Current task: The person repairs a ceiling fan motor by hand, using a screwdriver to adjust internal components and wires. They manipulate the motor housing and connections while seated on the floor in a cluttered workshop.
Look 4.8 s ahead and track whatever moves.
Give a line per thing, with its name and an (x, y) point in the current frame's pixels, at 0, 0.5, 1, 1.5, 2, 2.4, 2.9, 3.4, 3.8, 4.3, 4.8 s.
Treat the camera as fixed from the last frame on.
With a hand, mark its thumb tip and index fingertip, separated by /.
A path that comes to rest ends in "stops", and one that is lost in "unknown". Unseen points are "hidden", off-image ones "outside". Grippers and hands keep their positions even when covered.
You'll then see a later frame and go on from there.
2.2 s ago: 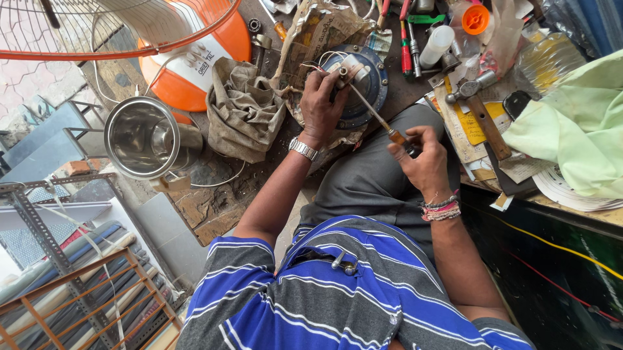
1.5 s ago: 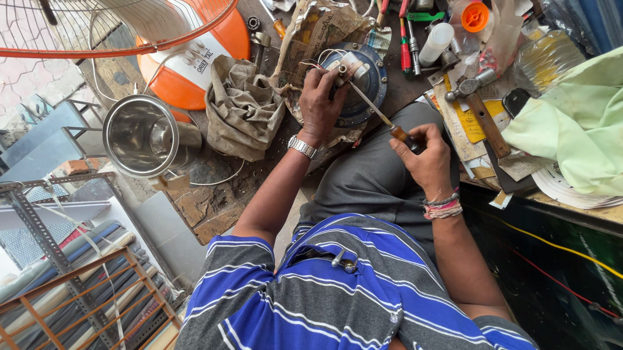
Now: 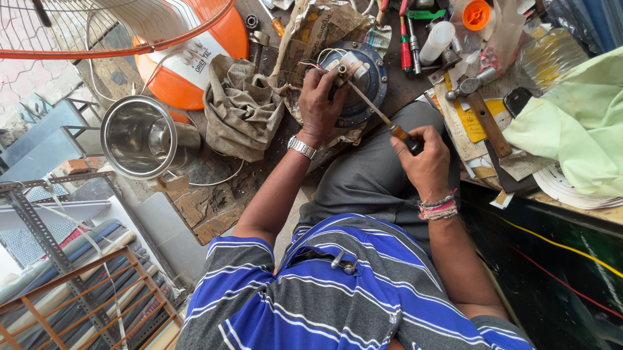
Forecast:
right hand: (391, 138)/(410, 135) (396, 135)/(399, 140) (391, 142)/(405, 132) (395, 134)/(406, 134) (394, 135)/(396, 141) (395, 133)/(400, 138) (391, 139)/(411, 133) (394, 139)/(408, 136) (394, 140)/(408, 136) (390, 141)/(399, 136) (391, 141)/(393, 140)

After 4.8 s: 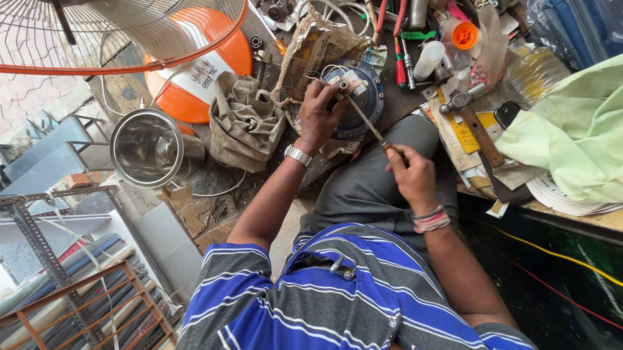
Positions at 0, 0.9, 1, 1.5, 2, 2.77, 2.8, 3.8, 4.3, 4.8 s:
long screwdriver with amber and black handle: (381, 138) (383, 137) (381, 138) (380, 139) (378, 139) (394, 133) (393, 134) (397, 134) stops
left hand: (345, 101)/(339, 87) (348, 102)/(343, 90) (349, 102)/(343, 90) (347, 103)/(343, 88) (347, 103)/(342, 88) (357, 110)/(363, 69) (356, 108)/(368, 71) (351, 89)/(336, 95) (349, 99)/(347, 83) (353, 85)/(344, 87)
right hand: (390, 152)/(392, 151) (394, 150)/(398, 151) (399, 149)/(390, 155) (391, 155)/(393, 149) (386, 156)/(391, 148) (402, 155)/(402, 150) (402, 155)/(402, 150) (407, 153)/(404, 150) stops

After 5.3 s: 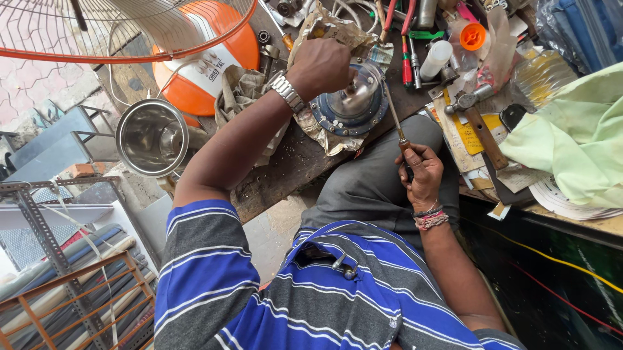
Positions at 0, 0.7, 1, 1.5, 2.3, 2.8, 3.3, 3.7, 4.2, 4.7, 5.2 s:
long screwdriver with amber and black handle: (399, 129) (400, 129) (406, 123) (389, 63) (386, 58) stops
left hand: (356, 72)/(328, 75) (363, 80)/(339, 84) (359, 83)/(342, 89) (351, 82)/(345, 78) (333, 115)/(335, 109) (332, 103)/(337, 96) (326, 99)/(329, 92) (333, 98)/(333, 92) (335, 101)/(334, 97) (342, 99)/(341, 96) (346, 94)/(345, 91)
right hand: (409, 151)/(405, 147) (409, 150)/(406, 146) (411, 144)/(409, 140) (392, 97)/(398, 79) (363, 120)/(364, 107) (369, 109)/(370, 100) (369, 103)/(372, 103) (385, 110)/(388, 109) (352, 109)/(353, 108) (375, 115)/(374, 111) (366, 102)/(368, 98)

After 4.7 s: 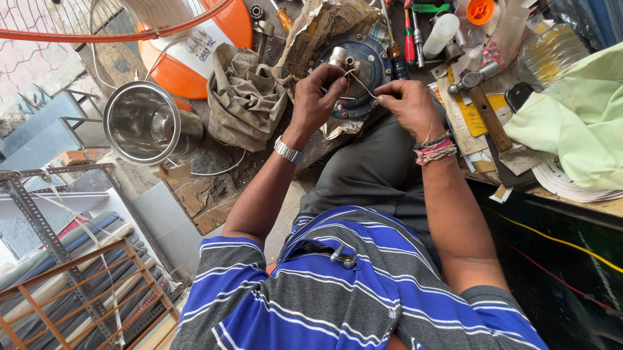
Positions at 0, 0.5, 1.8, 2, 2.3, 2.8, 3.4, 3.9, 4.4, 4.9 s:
round blue ceiling fan motor with capacitor and wires: (353, 76) (352, 75) (354, 76) (354, 77) (351, 78) (354, 77) (353, 75) (355, 76) (353, 70) (361, 57)
left hand: (344, 80)/(343, 76) (348, 75)/(347, 72) (354, 79)/(351, 72) (354, 80)/(351, 75) (354, 83)/(352, 78) (356, 84)/(353, 79) (356, 80)/(354, 73) (356, 78)/(354, 71) (355, 80)/(355, 72) (347, 79)/(338, 59)
right hand: (379, 97)/(378, 92) (370, 84)/(372, 79) (362, 84)/(370, 72) (361, 83)/(365, 75) (360, 81)/(360, 80) (369, 78)/(363, 85) (367, 77)/(364, 85) (361, 76)/(365, 79) (383, 49)/(383, 66) outside

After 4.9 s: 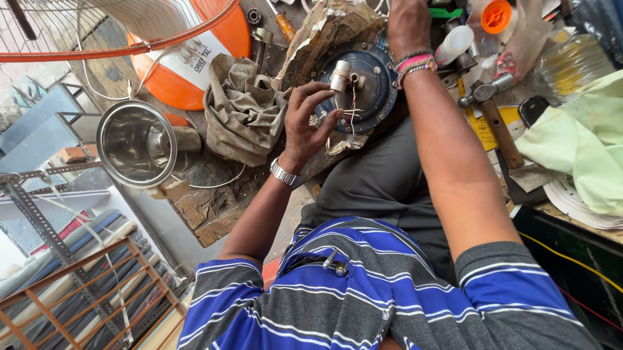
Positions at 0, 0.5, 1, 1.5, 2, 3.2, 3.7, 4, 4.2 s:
round blue ceiling fan motor with capacitor and wires: (356, 89) (356, 89) (353, 101) (351, 107) (349, 108) (351, 110) (352, 109) (353, 107) (353, 104)
small green-handled screwdriver: hidden hidden (394, 110) hidden hidden (383, 129) (387, 125) (393, 107) (386, 113)
left hand: (342, 111)/(332, 92) (338, 111)/(333, 95) (350, 116)/(347, 110) (351, 118)/(347, 110) (353, 121)/(351, 118) (346, 113)/(344, 111) (349, 110)/(346, 108) (347, 107)/(343, 108) (345, 104)/(341, 108)
right hand: outside/(395, 3) (395, 6)/(403, 11) (373, 105)/(377, 93) (361, 116)/(363, 109) (364, 118)/(366, 114) (403, 110)/(398, 107) (414, 120)/(412, 112) (400, 114)/(402, 108) (394, 115)/(392, 109)

